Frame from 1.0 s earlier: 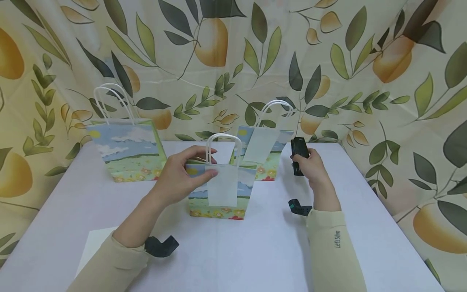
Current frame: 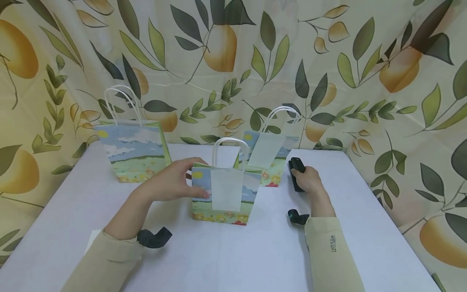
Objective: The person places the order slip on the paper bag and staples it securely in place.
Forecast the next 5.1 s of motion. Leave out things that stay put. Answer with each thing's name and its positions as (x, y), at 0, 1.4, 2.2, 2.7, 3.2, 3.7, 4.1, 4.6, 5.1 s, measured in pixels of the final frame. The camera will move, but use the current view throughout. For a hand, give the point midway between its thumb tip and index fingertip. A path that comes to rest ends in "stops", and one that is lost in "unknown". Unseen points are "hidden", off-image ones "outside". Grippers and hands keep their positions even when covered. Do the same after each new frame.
landscape-print paper bag with stapled slip: (225, 195) (225, 196) (225, 198) (220, 194) (209, 182) (203, 168) (204, 163) (205, 157) (206, 153)
left hand: (219, 183) (206, 180) (204, 206) (204, 207) (195, 196) (193, 180) (191, 174) (195, 168) (195, 164)
right hand: (306, 171) (312, 163) (258, 207) (251, 205) (241, 193) (235, 180) (233, 175) (232, 168) (233, 166)

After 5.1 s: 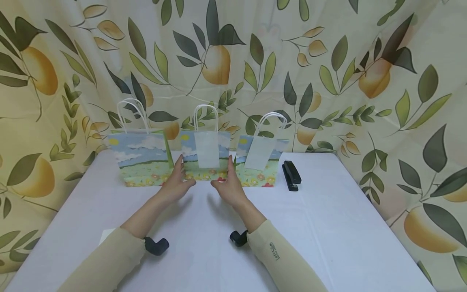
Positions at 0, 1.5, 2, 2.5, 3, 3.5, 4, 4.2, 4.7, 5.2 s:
landscape-print paper bag: (142, 159) (142, 159) (141, 159) (142, 162) (145, 171) (165, 176) (194, 182) (205, 186) (223, 195) (228, 197)
left hand: (196, 166) (137, 176) (131, 165) (130, 169) (132, 184) (150, 191) (178, 194) (188, 196) (206, 205) (211, 207)
right hand: (230, 167) (186, 178) (175, 172) (176, 173) (184, 178) (205, 175) (229, 177) (238, 181) (257, 196) (261, 201)

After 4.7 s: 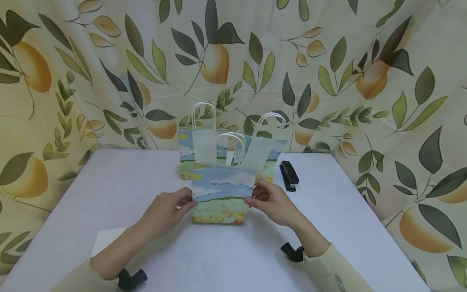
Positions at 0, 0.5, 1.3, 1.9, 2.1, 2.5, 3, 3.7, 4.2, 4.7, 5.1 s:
white order slip: (104, 243) (104, 243) (104, 243) (104, 243) (104, 243) (104, 243) (104, 243) (104, 243) (104, 243) (104, 243) (135, 246)
left hand: (204, 205) (209, 207) (222, 175) (221, 178) (221, 178) (218, 180) (198, 184) (145, 215) (121, 235) stops
right hand: (255, 197) (260, 201) (254, 175) (253, 179) (257, 184) (261, 185) (258, 185) (253, 178) stops

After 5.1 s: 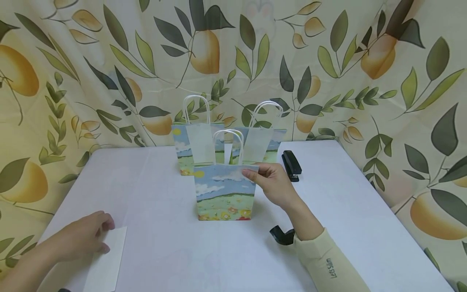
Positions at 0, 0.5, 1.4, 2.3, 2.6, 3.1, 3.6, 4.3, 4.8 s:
white order slip: (105, 260) (107, 261) (148, 226) (196, 197) (204, 193) (216, 188) (222, 185) (218, 183) (218, 184)
left hand: (120, 239) (120, 238) (146, 201) (199, 178) (208, 172) (225, 168) (228, 169) (228, 173) (228, 173)

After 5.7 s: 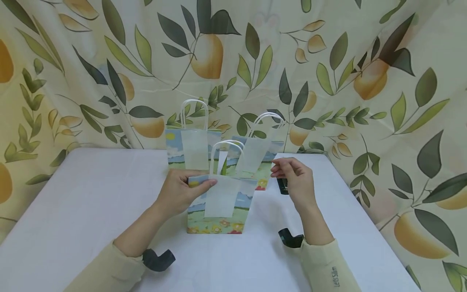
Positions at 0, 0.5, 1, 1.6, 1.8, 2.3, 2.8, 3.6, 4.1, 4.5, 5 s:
black stapler: (283, 180) (283, 180) (283, 177) (279, 178) (278, 179) (285, 174) (295, 160) (299, 155) (289, 160) (280, 169) (257, 178)
right hand: (283, 161) (299, 168) (297, 178) (290, 181) (289, 181) (296, 173) (304, 160) (303, 156) (290, 163) (279, 175) (254, 181)

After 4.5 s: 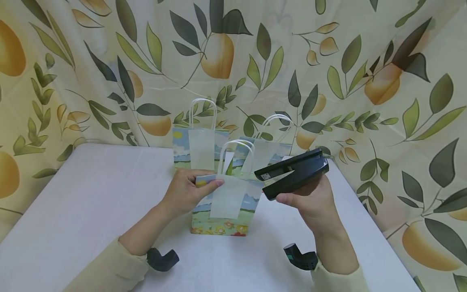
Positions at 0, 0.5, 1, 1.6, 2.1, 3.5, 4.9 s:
black stapler: (292, 174) (268, 181) (255, 176) (243, 170) stops
right hand: (289, 179) (263, 184) (255, 174) (254, 168) (244, 178) stops

